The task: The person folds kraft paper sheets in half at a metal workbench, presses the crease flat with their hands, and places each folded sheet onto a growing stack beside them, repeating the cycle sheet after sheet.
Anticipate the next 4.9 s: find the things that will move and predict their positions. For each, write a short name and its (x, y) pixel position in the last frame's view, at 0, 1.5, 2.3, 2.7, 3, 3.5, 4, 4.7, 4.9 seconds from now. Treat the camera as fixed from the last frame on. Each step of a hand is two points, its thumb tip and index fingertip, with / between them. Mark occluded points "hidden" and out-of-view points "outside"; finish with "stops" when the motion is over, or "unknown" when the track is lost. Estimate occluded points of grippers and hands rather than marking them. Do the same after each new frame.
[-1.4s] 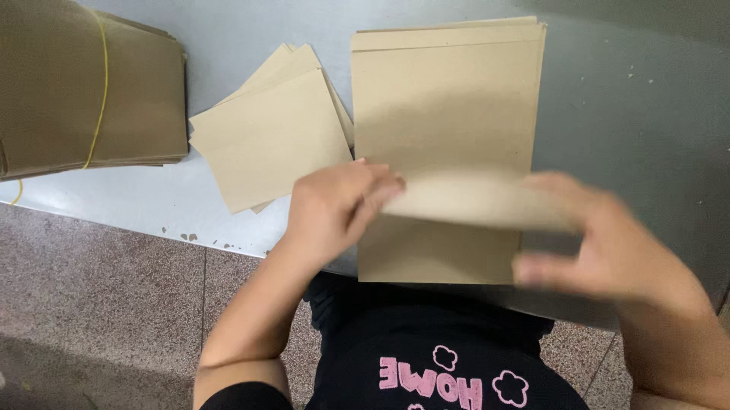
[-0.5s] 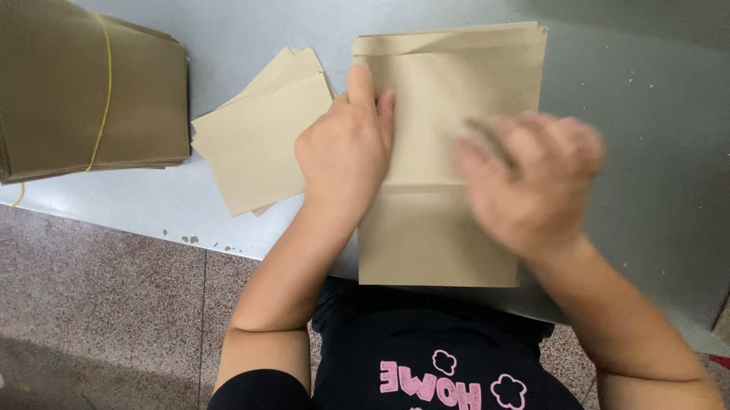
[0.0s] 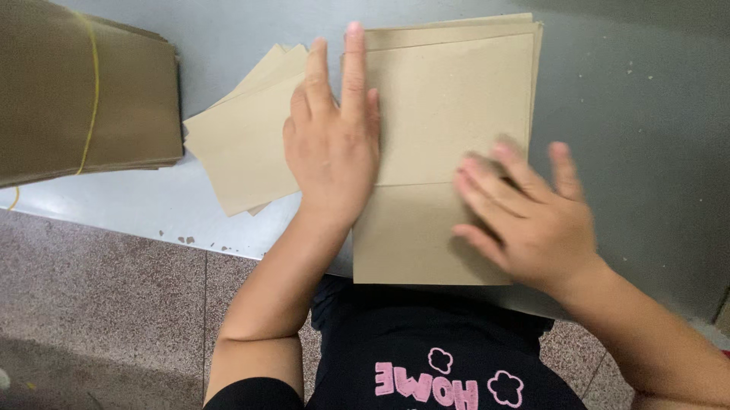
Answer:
kraft paper sheet: (449, 112) (258, 137) stops
kraft paper sheet: (416, 233) (444, 145) (443, 143) (444, 143) (440, 143) (439, 119) (437, 99) (434, 95) (411, 101)
left hand: (369, 95)/(351, 35) (387, 288)/(391, 275) (398, 278)/(381, 265) (391, 274)/(391, 266) (410, 270)/(399, 247) (379, 150)/(352, 115) (382, 117)/(371, 108) (372, 175)/(395, 140) (343, 169)/(362, 141)
right hand: (453, 225)/(459, 175) (457, 286)/(445, 258) (467, 287)/(448, 257) (461, 293)/(447, 254) (463, 276)/(446, 253) (491, 175)/(513, 129) (495, 136)/(503, 112) (451, 273)/(452, 239) (441, 291)/(431, 252)

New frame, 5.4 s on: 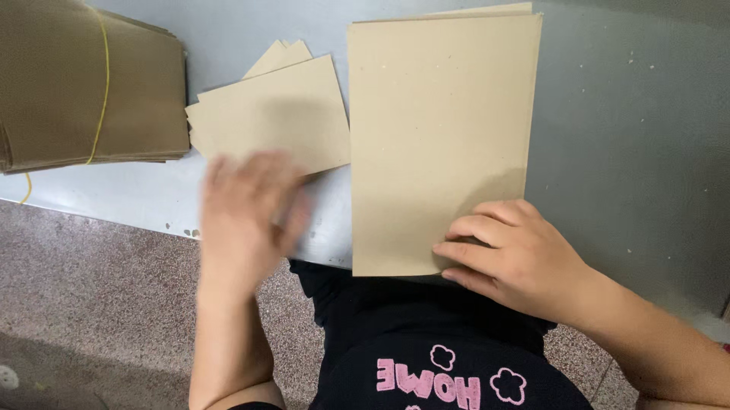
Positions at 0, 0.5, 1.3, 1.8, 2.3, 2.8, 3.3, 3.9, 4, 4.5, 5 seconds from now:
kraft paper sheet: (440, 146) (442, 146) (439, 145) (446, 93) (445, 96) (445, 90) (444, 92) (418, 94) (409, 100) (266, 126) (261, 131)
kraft paper sheet: hidden hidden hidden (434, 218) (434, 218) (434, 218) (434, 218) (434, 218) (434, 218) (434, 218) (443, 140)
left hand: (300, 202)/(295, 173) (381, 290)/(401, 227) (372, 301)/(399, 212) (384, 142)/(351, 107) (383, 117)/(385, 108) (395, 108)/(390, 96) (366, 155)/(356, 105) (375, 180)/(396, 136) (350, 185)/(383, 139) (247, 197)/(255, 158) (386, 272)/(392, 253)
right hand: (450, 278)/(441, 255) (451, 282)/(451, 262) (449, 279)/(454, 268) (506, 147)/(511, 116) (503, 142)/(527, 95) (513, 125)/(515, 98) (485, 217)/(495, 164) (453, 280)/(447, 243) (457, 286)/(446, 245) (452, 269)/(445, 247) (459, 279)/(457, 265)

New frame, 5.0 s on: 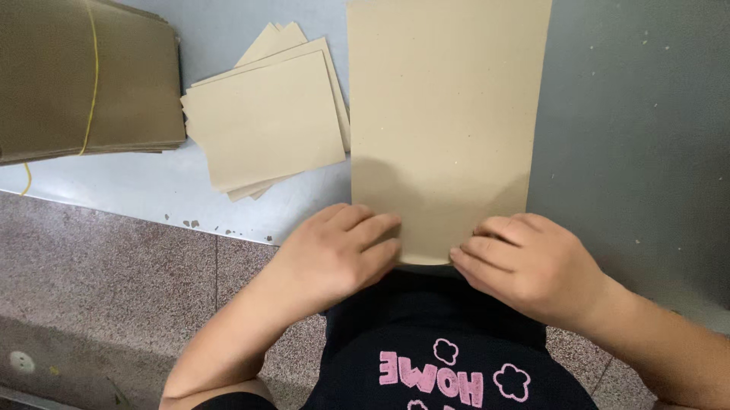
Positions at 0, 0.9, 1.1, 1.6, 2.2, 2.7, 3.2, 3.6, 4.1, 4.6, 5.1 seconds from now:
kraft paper sheet: (445, 128) (447, 128) (446, 125) (444, 77) (448, 79) (445, 82) (434, 80) (262, 118) stops
kraft paper sheet: hidden hidden (437, 209) (437, 209) (437, 209) (437, 209) (437, 209) (437, 209) (450, 123) stops
left hand: (387, 263)/(393, 244) (386, 288)/(400, 219) (374, 205)/(387, 187) (390, 107)/(327, 11) (400, 96)/(382, 51) (388, 152)/(361, 54) (373, 164)/(415, 125) (259, 191)/(265, 166) (394, 271)/(393, 250) (360, 275)/(378, 249) (350, 262)/(369, 235)
right hand: (461, 269)/(459, 256) (467, 271)/(471, 260) (493, 243)/(497, 228) (524, 131)/(551, 68) (521, 111)/(528, 69) (484, 199)/(501, 148) (458, 271)/(448, 239) (463, 275)/(451, 246) (471, 279)/(458, 247) (472, 269)/(458, 251) (477, 270)/(466, 248)

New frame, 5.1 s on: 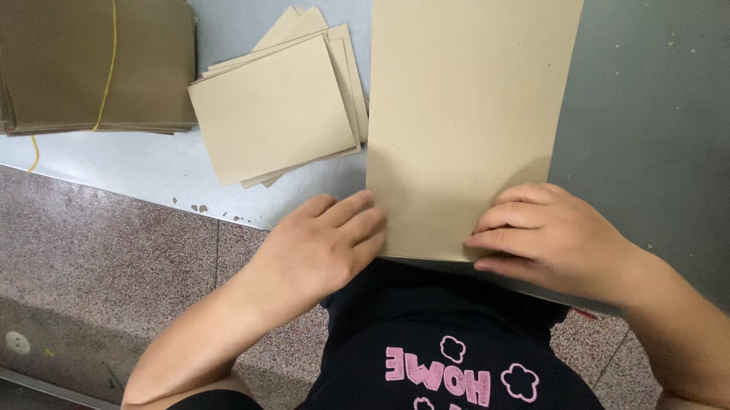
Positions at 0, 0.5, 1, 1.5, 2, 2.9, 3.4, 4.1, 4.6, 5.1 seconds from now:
kraft paper sheet: (468, 116) (469, 114) (470, 114) (469, 113) (485, 109) stops
left hand: (356, 256)/(376, 229) (371, 242)/(364, 233) (374, 223)/(380, 217) (392, 229)/(387, 220) (442, 238)/(443, 206) (441, 263)/(470, 222) (459, 258)/(484, 217) (456, 249)/(472, 195) (452, 241)/(468, 199) (454, 258)/(453, 181)
right hand: (483, 269)/(472, 246) (469, 277)/(471, 241) (475, 261)/(475, 245) (475, 264)/(471, 251) (460, 238)/(447, 228) (457, 241)/(452, 237) (454, 248)/(455, 239) (458, 235)/(451, 227) (459, 235)/(453, 226) (469, 230)/(472, 233)

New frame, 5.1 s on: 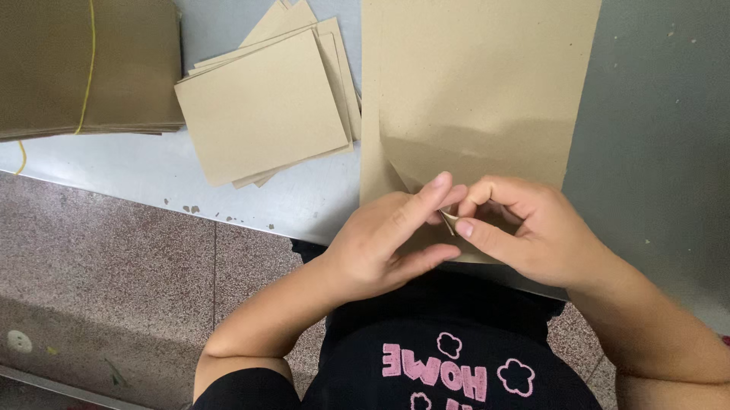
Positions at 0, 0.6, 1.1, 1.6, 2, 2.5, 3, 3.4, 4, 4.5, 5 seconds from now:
kraft paper sheet: (477, 108) (475, 109) (465, 119) (460, 94) (452, 89) (455, 88) (451, 89) (271, 80) (265, 104) stops
kraft paper sheet: hidden hidden hidden (451, 220) (451, 220) (451, 220) (451, 220) (451, 220) (460, 119) (462, 120) (464, 126)
left hand: (450, 254)/(448, 178) (440, 231)/(443, 168) (388, 205)/(410, 190) (386, 138)/(349, 70) (388, 128)/(381, 96) (404, 163)/(380, 110) (398, 174)/(433, 136) (247, 155)/(258, 139) (402, 237)/(407, 228) (391, 265)/(395, 251) (373, 258)/(379, 247)
right hand: (466, 226)/(469, 229) (456, 227)/(455, 221) (444, 284)/(444, 238) (528, 141)/(551, 107) (526, 121)/(590, 61) (423, 209)/(422, 173) (483, 256)/(495, 226) (470, 262)/(466, 240) (483, 245)/(480, 231) (490, 256)/(486, 242) (485, 268)/(490, 246)

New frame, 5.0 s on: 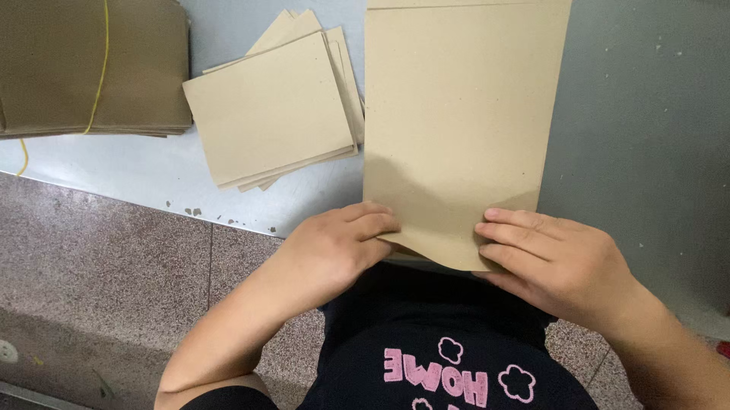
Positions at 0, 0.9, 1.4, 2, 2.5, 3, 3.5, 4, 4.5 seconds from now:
kraft paper sheet: (461, 134) (459, 132) (458, 133) (463, 120) (450, 158) (454, 167) (452, 118) (454, 109) (451, 109)
left hand: (372, 263)/(377, 252) (386, 263)/(379, 248) (392, 273)/(389, 240) (379, 232)/(388, 212) (394, 213)/(403, 178) (400, 212)/(407, 180) (385, 157)/(381, 126) (412, 168)/(383, 136) (407, 194)/(423, 159)
right hand: (483, 273)/(488, 252) (504, 265)/(489, 239) (511, 256)/(513, 247) (491, 254)/(481, 239) (491, 279)/(485, 262) (500, 226)/(490, 203) (512, 149)/(592, 83) (413, 219)/(416, 185) (515, 226)/(532, 207)

